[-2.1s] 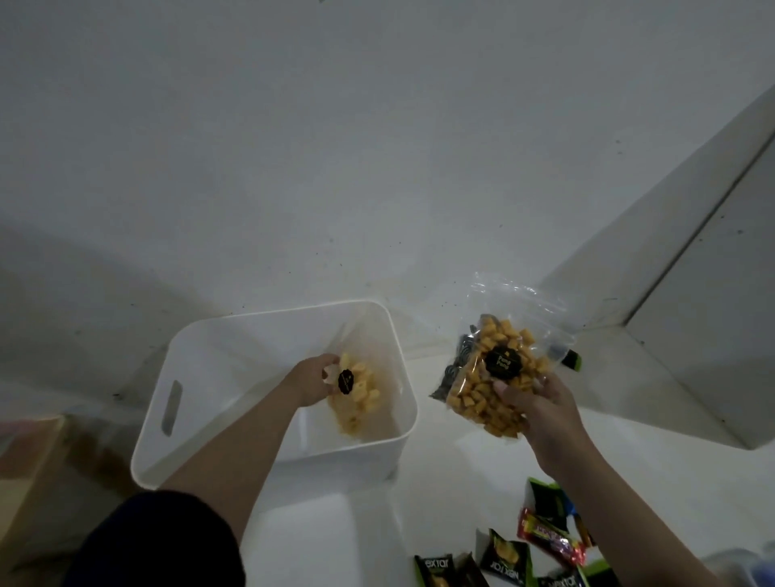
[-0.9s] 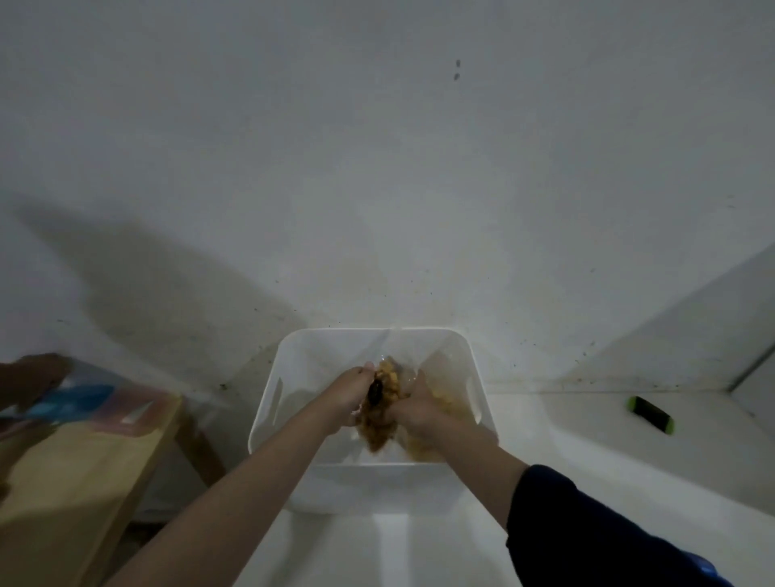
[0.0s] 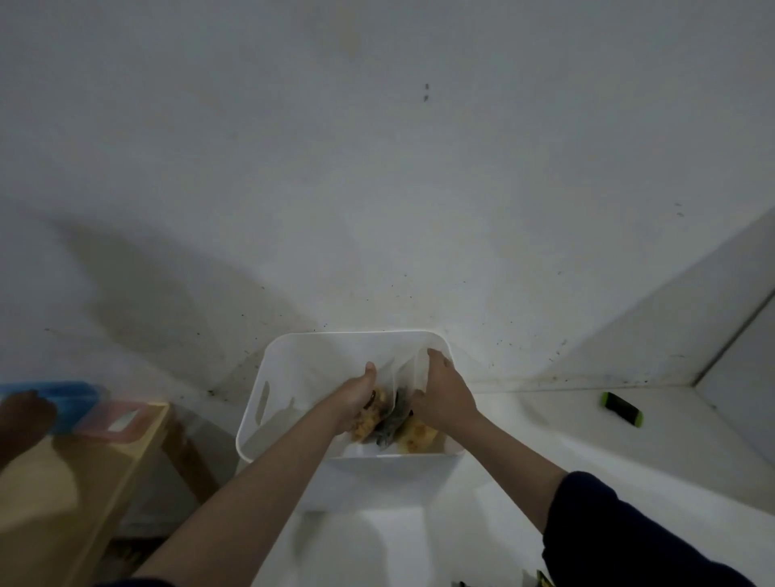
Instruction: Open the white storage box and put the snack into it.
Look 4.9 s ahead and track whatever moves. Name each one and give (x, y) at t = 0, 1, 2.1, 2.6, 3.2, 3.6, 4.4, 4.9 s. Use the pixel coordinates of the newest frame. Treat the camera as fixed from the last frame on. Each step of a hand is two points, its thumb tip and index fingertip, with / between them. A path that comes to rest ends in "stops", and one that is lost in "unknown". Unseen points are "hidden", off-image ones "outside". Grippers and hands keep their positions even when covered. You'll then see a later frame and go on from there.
clear bags of orange and dark snacks: (380, 415) (384, 395) stops
clear tub of light blue packets: hidden outside outside outside outside (557, 531) (318, 397) (324, 420)
clear tub of mixed snack bars: hidden outside outside outside outside outside (313, 451) hidden
left hand: (372, 359)/(368, 383) outside outside outside outside (549, 551)/(533, 576) (298, 398)/(278, 407) (319, 438)/(288, 407)
right hand: (415, 394)/(427, 354) outside outside outside outside (601, 536)/(559, 536) (325, 406)/(319, 408) (330, 432)/(321, 435)

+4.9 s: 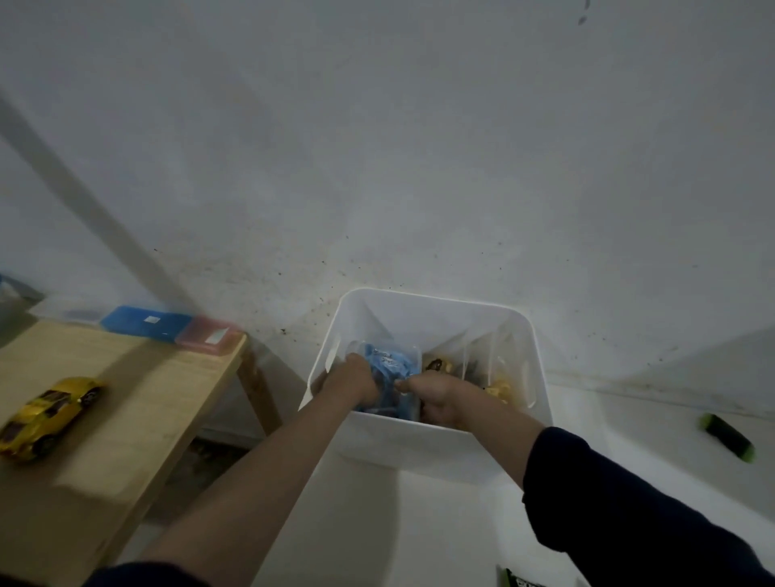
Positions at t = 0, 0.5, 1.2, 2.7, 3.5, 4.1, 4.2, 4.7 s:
clear bag of yellow chips: (499, 387) (510, 413) (511, 404) stops
clear bags of orange and dark snacks: (448, 367) (456, 385) stops
handful of yellow, red and blue snack bars: hidden hidden outside (502, 453) (432, 401) hidden hidden hidden
handful of blue, red and green packets: hidden hidden outside (660, 535) (476, 404) hidden hidden hidden
left hand: (382, 395)/(355, 358) (458, 415)/(447, 385) outside (534, 490)/(537, 470) (447, 395)/(423, 358) outside/(520, 537) outside/(538, 578) outside
right hand: (394, 391)/(385, 392) (502, 439)/(502, 417) outside (665, 521)/(678, 505) (511, 409)/(486, 390) outside outside outside

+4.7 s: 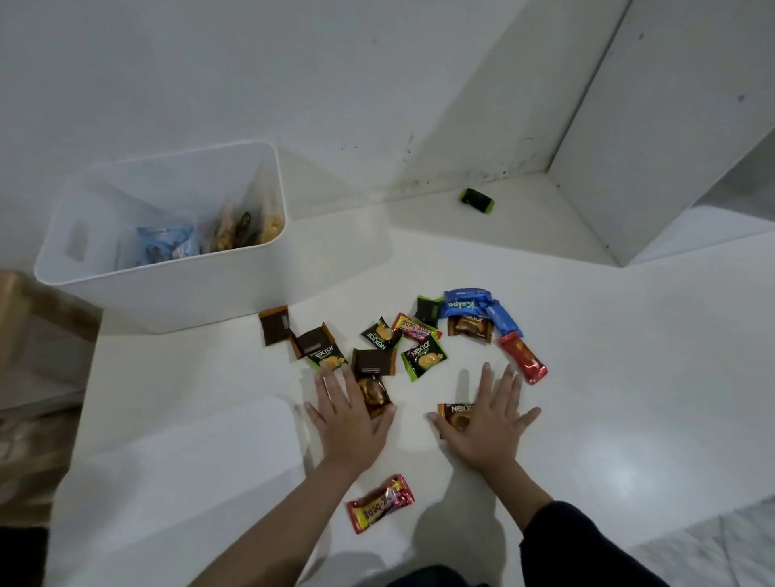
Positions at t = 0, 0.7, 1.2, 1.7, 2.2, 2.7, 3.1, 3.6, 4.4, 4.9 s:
handful of brown and green cookie packets: (369, 393) (355, 360) (329, 323) (170, 183) hidden hidden hidden hidden hidden hidden
handful of blue and red wafer bars: (481, 311) (444, 313) (417, 254) (238, 134) (236, 232) hidden hidden hidden hidden hidden
handful of brown packets and red bar: (379, 502) (379, 502) (379, 502) (379, 502) (379, 502) (379, 502) (397, 487) (340, 363) (354, 322) (354, 306)
handful of green, brown and blue packets: hidden hidden hidden hidden hidden (404, 333) (404, 333) (415, 312) (425, 301) (437, 251)
left hand: (393, 398)/(346, 370) (373, 360)/(362, 350) (344, 313)/(329, 307) (178, 163)/(165, 169) (188, 202)/(178, 175) (322, 342)/(302, 320) (430, 497)/(378, 433) (359, 348)/(305, 333) (370, 329)/(347, 310) (366, 312)/(349, 291)
right hand: (431, 412)/(489, 366) (438, 331)/(447, 319) (407, 260)/(421, 280) (227, 142)/(235, 158) (237, 194)/(242, 171) (360, 310)/(382, 285) (412, 368)/(455, 324) (387, 352)/(407, 291) (435, 310)/(423, 286) (436, 254)/(437, 247)

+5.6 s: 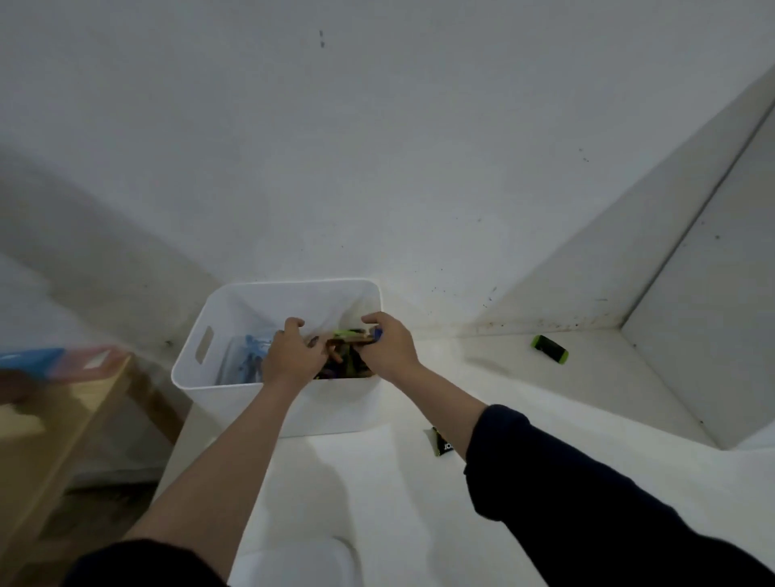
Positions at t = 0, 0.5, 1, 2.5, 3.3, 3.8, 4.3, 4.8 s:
handful of green, red and brown packets: (441, 441) (441, 441) (480, 436) (330, 363) stops
black packet with green ends: (550, 349) (550, 349) (550, 349) (550, 349) (545, 343) (484, 353) (374, 351) (364, 367)
left hand: (324, 336)/(304, 322) (324, 350)/(312, 356) (327, 367)/(306, 353) (326, 366)/(296, 352) (429, 478)/(386, 460) (431, 477)/(387, 456) (431, 474)/(385, 452) (409, 496)/(378, 470)
right hand: (361, 345)/(362, 318) (396, 379)/(404, 350) (457, 453)/(510, 429) (370, 341)/(366, 328) (537, 360)/(552, 340) (488, 359)/(480, 350) (364, 353)/(363, 342) (416, 443)/(410, 415)

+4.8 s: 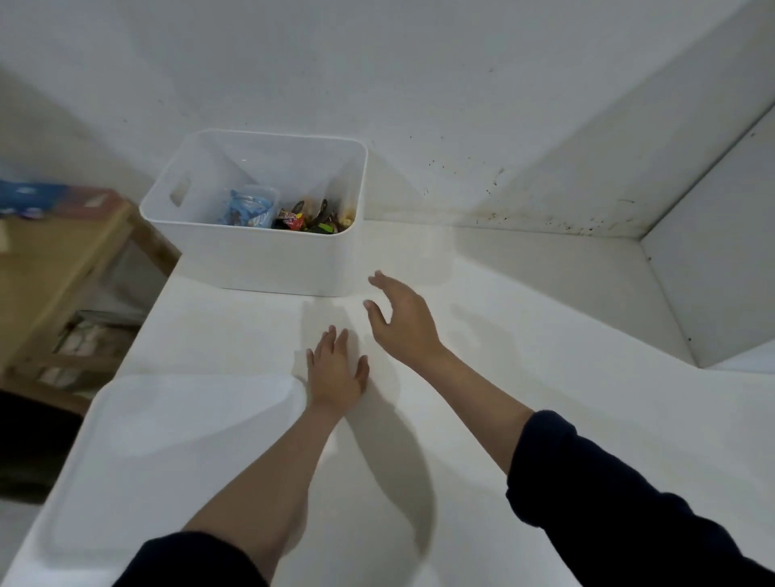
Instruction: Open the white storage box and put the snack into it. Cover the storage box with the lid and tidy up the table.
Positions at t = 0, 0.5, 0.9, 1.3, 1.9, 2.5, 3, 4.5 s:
white plastic lid: (170, 466) (217, 457) (208, 457) (216, 400) (246, 227) (267, 187) stops
left hand: (363, 354)/(341, 330) (172, 457)/(134, 438) (140, 464)/(77, 464) (127, 409)/(81, 407) (163, 226)/(126, 216) (201, 183)/(172, 180) (201, 179)/(174, 171) (211, 183)/(178, 162)
right hand: (368, 302)/(370, 279) (270, 457)/(302, 414) (251, 459)/(289, 415) (253, 398)/(287, 365) (293, 215)/(322, 197) (309, 180)/(332, 168) (317, 164)/(335, 160) (326, 194)/(340, 183)

